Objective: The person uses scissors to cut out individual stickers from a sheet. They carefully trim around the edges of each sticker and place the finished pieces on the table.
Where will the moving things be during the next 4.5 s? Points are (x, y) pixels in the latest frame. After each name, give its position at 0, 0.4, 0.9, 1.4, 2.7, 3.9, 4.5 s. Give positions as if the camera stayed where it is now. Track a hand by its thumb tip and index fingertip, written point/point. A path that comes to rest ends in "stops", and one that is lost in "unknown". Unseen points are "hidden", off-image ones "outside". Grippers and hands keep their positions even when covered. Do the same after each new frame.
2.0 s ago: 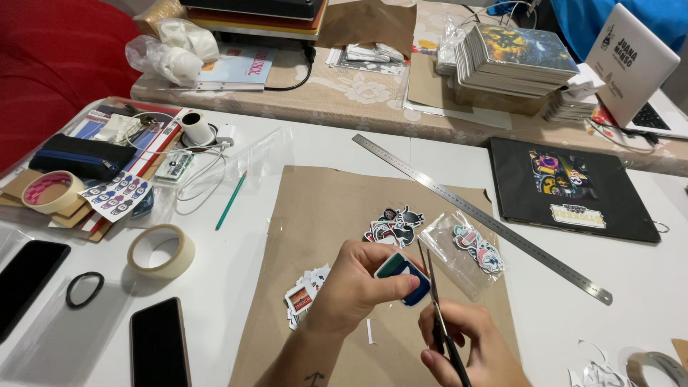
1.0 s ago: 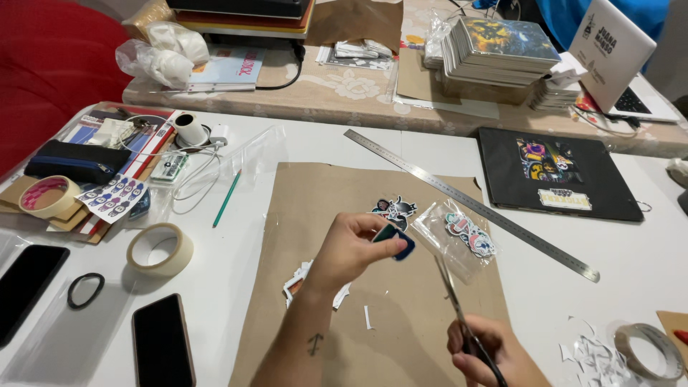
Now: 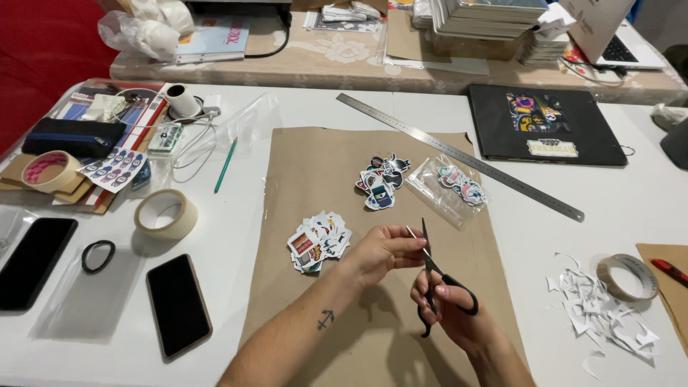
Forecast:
black-handled scissors: (432, 269) (466, 326) (455, 297) (349, 240) (330, 213) (380, 237) (390, 268)
left hand: (423, 244)/(423, 240) (427, 254)/(427, 249) (453, 264)/(475, 268) (342, 216)/(358, 220) (321, 193)/(334, 194) (383, 210)/(396, 208) (306, 251)/(291, 235)
right hand: (437, 291)/(425, 292) (460, 364)/(446, 349) (431, 338)/(430, 307) (353, 314)/(360, 267) (391, 316)/(393, 304) (383, 272)/(361, 235) (389, 299)/(374, 265)

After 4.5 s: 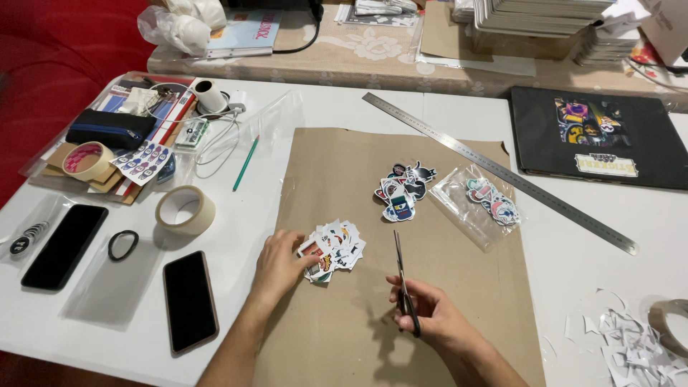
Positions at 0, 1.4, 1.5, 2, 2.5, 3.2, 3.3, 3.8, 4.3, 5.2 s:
black-handled scissors: (404, 288) (544, 215) (550, 212) (558, 214) (561, 216) (519, 220) (511, 221) (508, 219) (502, 226) (497, 228)
red rectangular sticker with white border: (311, 253) (452, 220) (453, 223) (460, 229) (464, 230) (457, 216) (450, 214) (432, 224) (449, 220) (442, 223)
left hand: (319, 259)/(306, 240) (442, 227)/(443, 231) (441, 234)/(439, 240) (447, 240)/(436, 252) (434, 239)/(432, 245) (430, 217)/(433, 217) (444, 232)/(442, 226) (427, 227)/(428, 230) (444, 225)/(442, 225) (441, 229)/(438, 230)
right hand: (400, 322)/(388, 282) (478, 230)/(506, 222) (485, 229)/(513, 221) (488, 236)/(514, 226) (492, 239)/(518, 228) (463, 244)/(485, 222) (458, 242)/(479, 222) (455, 242)/(485, 230) (448, 248)/(478, 238) (445, 250)/(469, 243)

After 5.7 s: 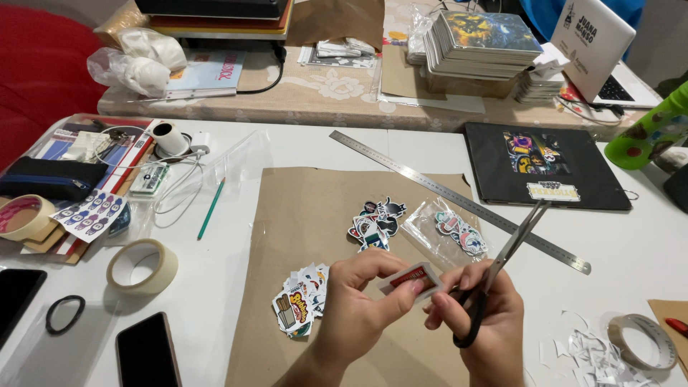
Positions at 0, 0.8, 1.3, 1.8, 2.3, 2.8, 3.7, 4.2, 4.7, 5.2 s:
black-handled scissors: (493, 272) (406, 297) (406, 293) (407, 364) (426, 297) (402, 293) (407, 293) stops
red rectangular sticker with white border: (412, 282) (373, 252) (376, 259) (370, 280) (378, 263) (372, 264) (377, 268) (372, 269) (377, 270) (373, 274)
left hand: (421, 282)/(417, 284) (379, 253)/(377, 260) (382, 256)/(372, 271) (377, 278)/(376, 286) (384, 270)/(392, 255) (382, 263)/(378, 269) (387, 266)/(389, 262) (381, 267)/(379, 268) (386, 269)/(388, 272) (387, 268)/(388, 266)
right hand: (436, 296)/(468, 291) (373, 341)/(385, 313) (371, 341)/(378, 317) (417, 379)/(406, 380) (388, 340)/(407, 321) (369, 343)/(381, 323) (372, 342)/(383, 323) (376, 351)/(384, 324) (378, 349)/(387, 334) (378, 346)/(387, 330)

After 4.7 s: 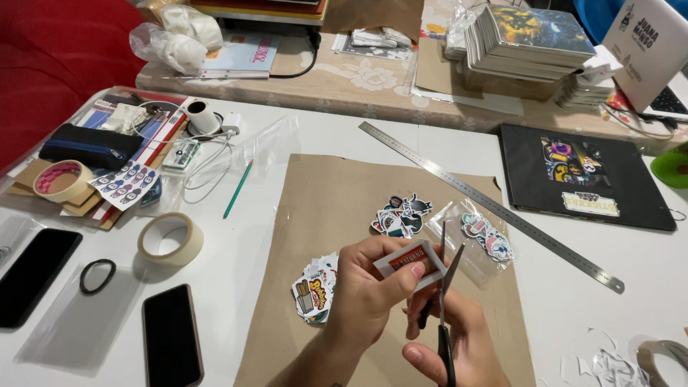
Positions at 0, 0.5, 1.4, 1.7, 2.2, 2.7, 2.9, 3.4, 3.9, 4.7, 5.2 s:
left hand: (420, 265)/(421, 269) (421, 265)/(422, 263) (419, 266)/(411, 272) (421, 272)/(410, 278) (425, 266)/(432, 258) (419, 264)/(426, 255) (417, 265)/(422, 258) (416, 266)/(420, 256) (418, 270)/(420, 263) (421, 270)/(425, 260) (426, 275)/(428, 271)
right hand: (407, 345)/(413, 331) (408, 342)/(413, 327) (400, 344)/(417, 329) (406, 352)/(418, 327) (411, 344)/(429, 329) (407, 351)/(422, 332) (409, 355)/(424, 334) (410, 353)/(426, 341) (412, 349)/(427, 340) (409, 338)/(425, 329) (411, 331)/(424, 324)

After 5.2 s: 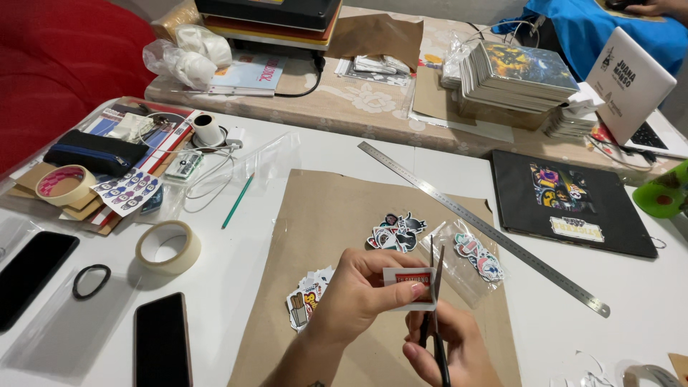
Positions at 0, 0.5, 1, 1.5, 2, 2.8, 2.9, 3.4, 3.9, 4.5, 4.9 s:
red rectangular sticker with white border: (410, 287) (411, 288) (414, 290) (411, 280) (398, 265) (401, 265) (402, 265) (412, 266) (411, 266) (398, 270) (393, 272)
left hand: (420, 288)/(422, 284) (424, 289)/(423, 290) (427, 293)/(425, 293) (423, 285)/(429, 277) (408, 267)/(403, 275) (411, 264)/(406, 272) (411, 264)/(411, 267) (418, 266)/(412, 280) (419, 266)/(417, 272) (406, 273)/(402, 277) (404, 275)/(410, 268)
right hand: (404, 344)/(417, 338) (403, 338)/(418, 336) (407, 337)/(419, 335) (414, 344)/(431, 341) (412, 351)/(426, 348) (402, 347)/(415, 340) (401, 346)/(416, 339) (401, 339)/(419, 337) (401, 339)/(419, 336) (410, 360)/(427, 358) (408, 360)/(424, 358)

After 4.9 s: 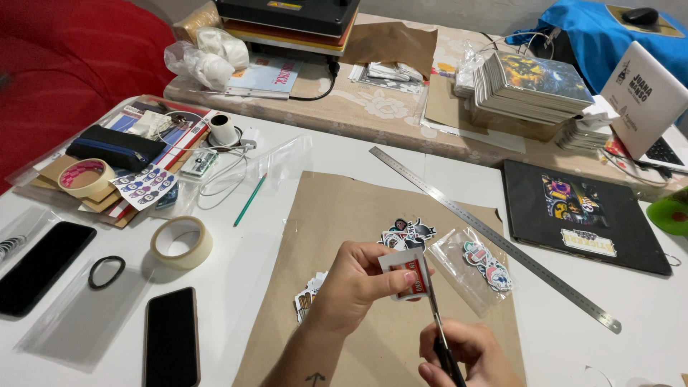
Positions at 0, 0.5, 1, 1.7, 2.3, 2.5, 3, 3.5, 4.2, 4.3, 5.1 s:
red rectangular sticker with white border: (405, 274) (407, 277) (409, 280) (416, 285) (421, 288) (418, 285) (416, 285) (414, 284) stops
left hand: (416, 278)/(422, 272) (418, 279)/(425, 271) (420, 284)/(425, 276) (430, 288)/(435, 282) (435, 292)/(439, 296) (431, 287)/(421, 297) (429, 286)/(432, 287) (427, 286)/(429, 288) (426, 285)/(422, 292) (427, 284)/(427, 288) (426, 283)/(417, 292)
right hand: (416, 364)/(432, 363) (413, 359)/(434, 360) (413, 357)/(431, 357) (415, 350)/(431, 350) (421, 354)/(426, 345) (419, 354)/(427, 348) (414, 354)/(427, 349) stops

